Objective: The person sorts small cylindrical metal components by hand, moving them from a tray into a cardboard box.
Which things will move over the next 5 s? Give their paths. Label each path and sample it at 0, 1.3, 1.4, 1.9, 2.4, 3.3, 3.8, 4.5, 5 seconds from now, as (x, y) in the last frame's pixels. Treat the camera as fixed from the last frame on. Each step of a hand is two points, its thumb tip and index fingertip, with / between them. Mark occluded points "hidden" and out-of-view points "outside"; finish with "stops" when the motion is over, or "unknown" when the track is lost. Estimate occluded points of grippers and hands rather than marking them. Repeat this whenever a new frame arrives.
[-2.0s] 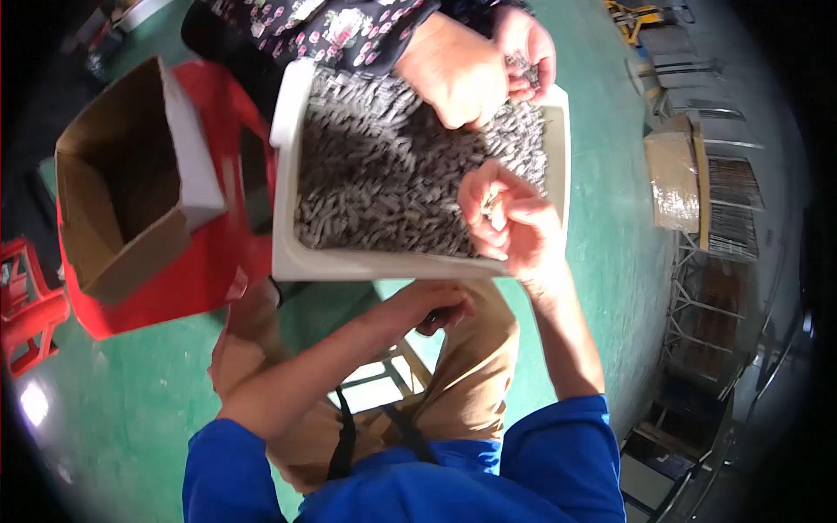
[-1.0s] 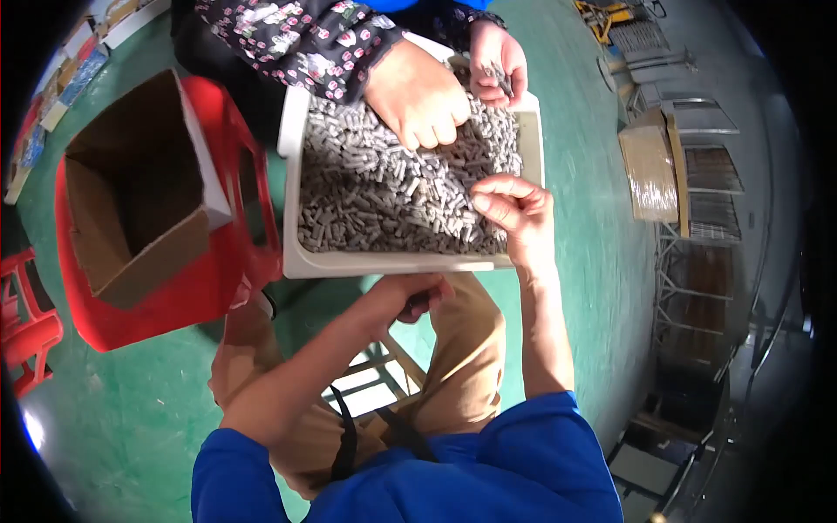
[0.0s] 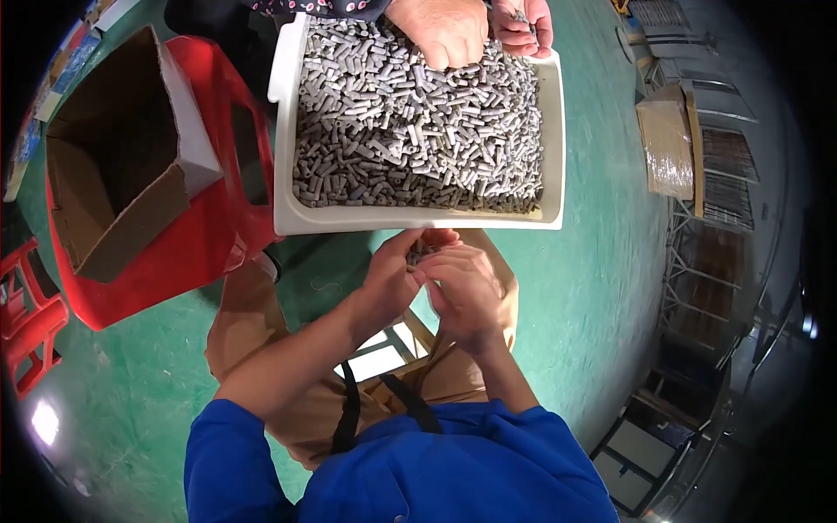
left hand: (421, 230)/(448, 235) (419, 222)/(436, 229) (422, 223)/(443, 226) (429, 217)/(450, 230) (429, 223)/(448, 231) (435, 225)/(455, 227) (438, 230)/(452, 244) (352, 239)/(366, 271) (457, 271)/(460, 271)
right hand: (430, 275)/(431, 266) (482, 180)/(490, 167) (482, 227)/(487, 208) (445, 183)/(441, 175) (468, 190)/(460, 176) (379, 182)/(377, 176) (465, 147)/(469, 132) (423, 249)/(416, 256) (397, 228)/(385, 236)

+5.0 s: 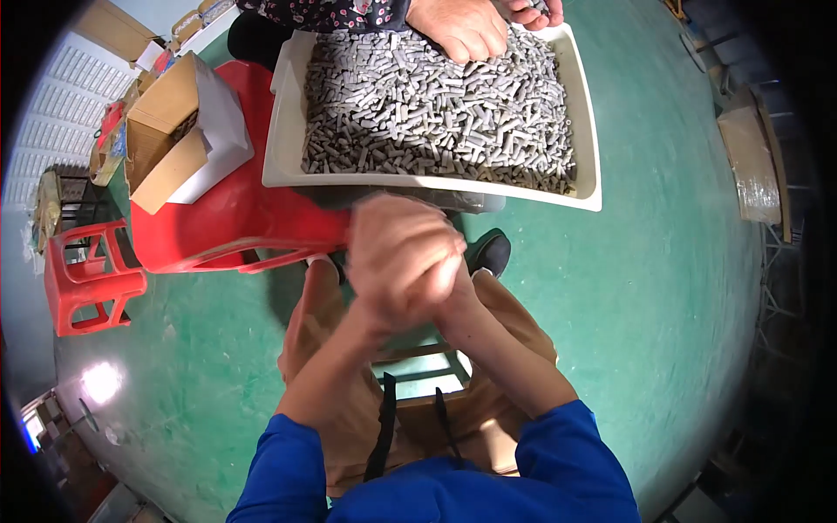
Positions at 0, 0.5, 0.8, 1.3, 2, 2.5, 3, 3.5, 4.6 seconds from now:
handful of small grey metal cylinders: hidden (413, 236) (411, 240) (394, 247) (393, 243) (397, 239) (397, 239) (393, 240) (404, 252)
left hand: (443, 239)/(447, 239) (414, 123)/(413, 113) (410, 128)/(404, 121) (478, 114)/(490, 102) (489, 90)/(492, 85) (497, 103)/(502, 97) (512, 72)/(508, 76) (503, 104)/(495, 90) (544, 142)/(541, 125)
right hand: (424, 218)/(410, 224) (420, 203)/(408, 223) (414, 205)/(399, 230) (393, 205)/(378, 230) (392, 207)/(381, 236) (397, 201)/(382, 227) (397, 204)/(384, 230) (395, 202)/(382, 231) (405, 196)/(379, 215)

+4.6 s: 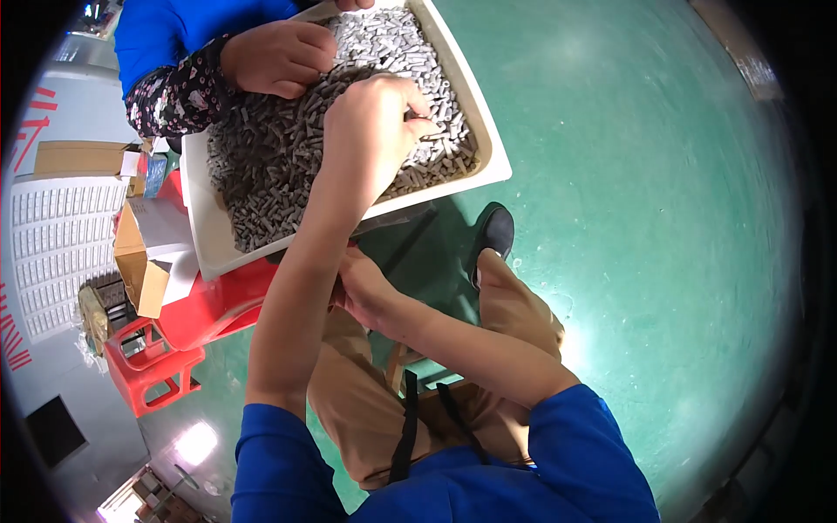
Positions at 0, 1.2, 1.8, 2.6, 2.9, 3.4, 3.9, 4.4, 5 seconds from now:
small bunch of grey metal cylinders: hidden hidden hidden hidden hidden (378, 103) (362, 108) (373, 80) (386, 48)
left hand: (429, 124)/(415, 109) (363, 140)/(357, 131) (328, 85)/(342, 96) (368, 97)/(371, 103) (383, 102)/(378, 96) (381, 108)/(374, 91) (386, 109)/(374, 105) (429, 93)/(428, 81) (440, 60)/(435, 56)
right hand: (322, 238)/(305, 264) (325, 240)/(314, 275) (320, 246)/(314, 278) (322, 242)/(315, 274) (321, 246)/(315, 276) (320, 244)/(314, 278) (319, 248)/(310, 281) (316, 254)/(301, 279) (314, 257)/(305, 286)

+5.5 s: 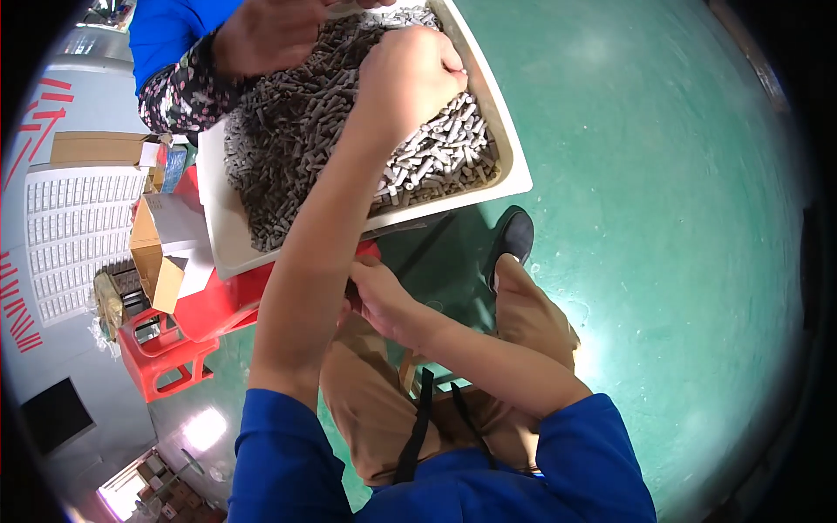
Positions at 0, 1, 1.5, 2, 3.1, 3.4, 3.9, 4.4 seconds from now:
small bunch of grey metal cylinders: (404, 76) (399, 127) (424, 79) (402, 95) (434, 102) (433, 112) hidden hidden
left hand: (458, 77)/(454, 66) (413, 131)/(404, 124) (453, 92)/(450, 86) (430, 55)/(433, 81) (478, 101)/(470, 118) (470, 134)/(467, 123) (468, 100)/(474, 107) (477, 114)/(477, 107)

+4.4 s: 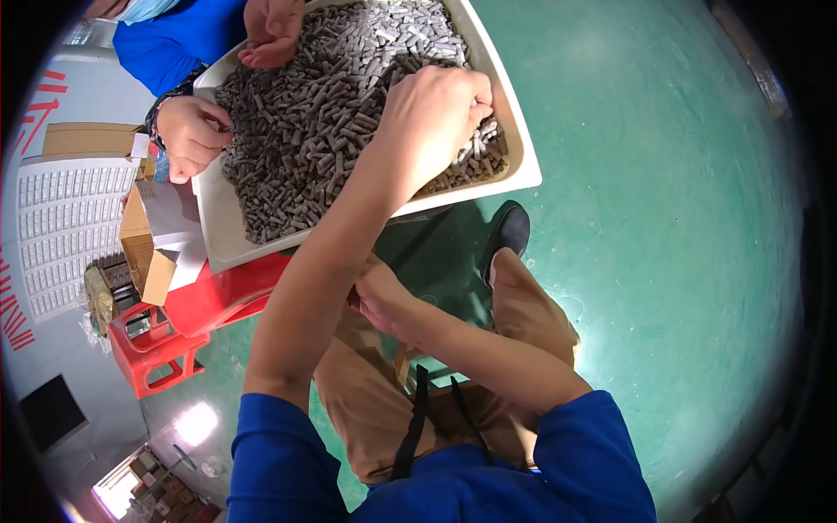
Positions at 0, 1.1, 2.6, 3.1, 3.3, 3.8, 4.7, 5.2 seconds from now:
handful of small grey metal cylinders: hidden (344, 285) hidden (342, 285) (367, 275) (275, 257) (132, 226) hidden
small bunch of grey metal cylinders: hidden (415, 96) hidden (350, 126) (297, 223) hidden hidden hidden
left hand: (483, 106)/(483, 99) (459, 74)/(464, 85) (484, 127)/(475, 113) (342, 81)/(374, 106) (267, 183)/(302, 204) (401, 291)/(390, 282) (262, 266)/(249, 259) (393, 300)/(399, 294)
right hand: (329, 252)/(319, 255) (330, 256)/(312, 272) (330, 247)/(316, 276) (329, 253)/(322, 285) (350, 242)/(333, 262) (406, 244)/(366, 235) (110, 202)/(115, 213) (302, 165)/(304, 136)

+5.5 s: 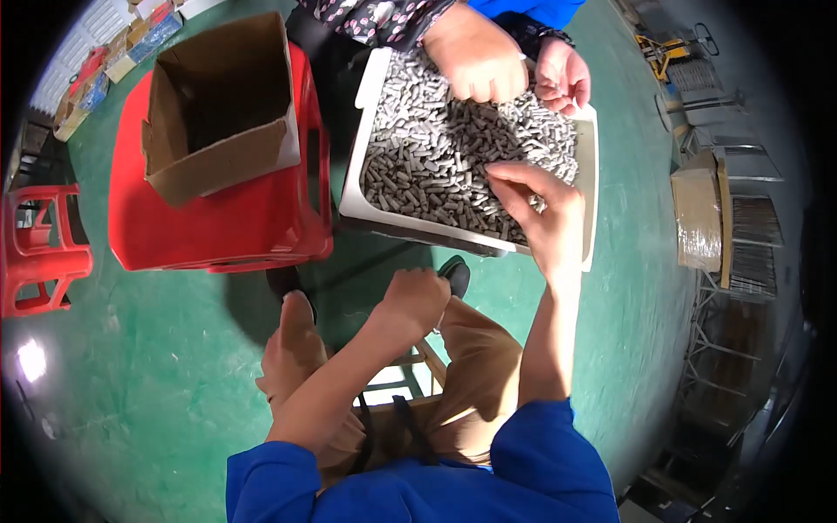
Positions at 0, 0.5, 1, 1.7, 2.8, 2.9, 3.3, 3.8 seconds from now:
left hand: (437, 307)/(430, 300) (446, 292)/(444, 291) (439, 296)/(441, 290) (433, 318)/(441, 290) (433, 302)/(439, 293) stops
right hand: (500, 191)/(497, 170) (462, 183)/(454, 172) (481, 168)/(477, 154) (457, 158)/(449, 151) (470, 143)/(469, 134) (468, 142)/(468, 135) (502, 119)/(481, 116) (435, 129)/(442, 126)

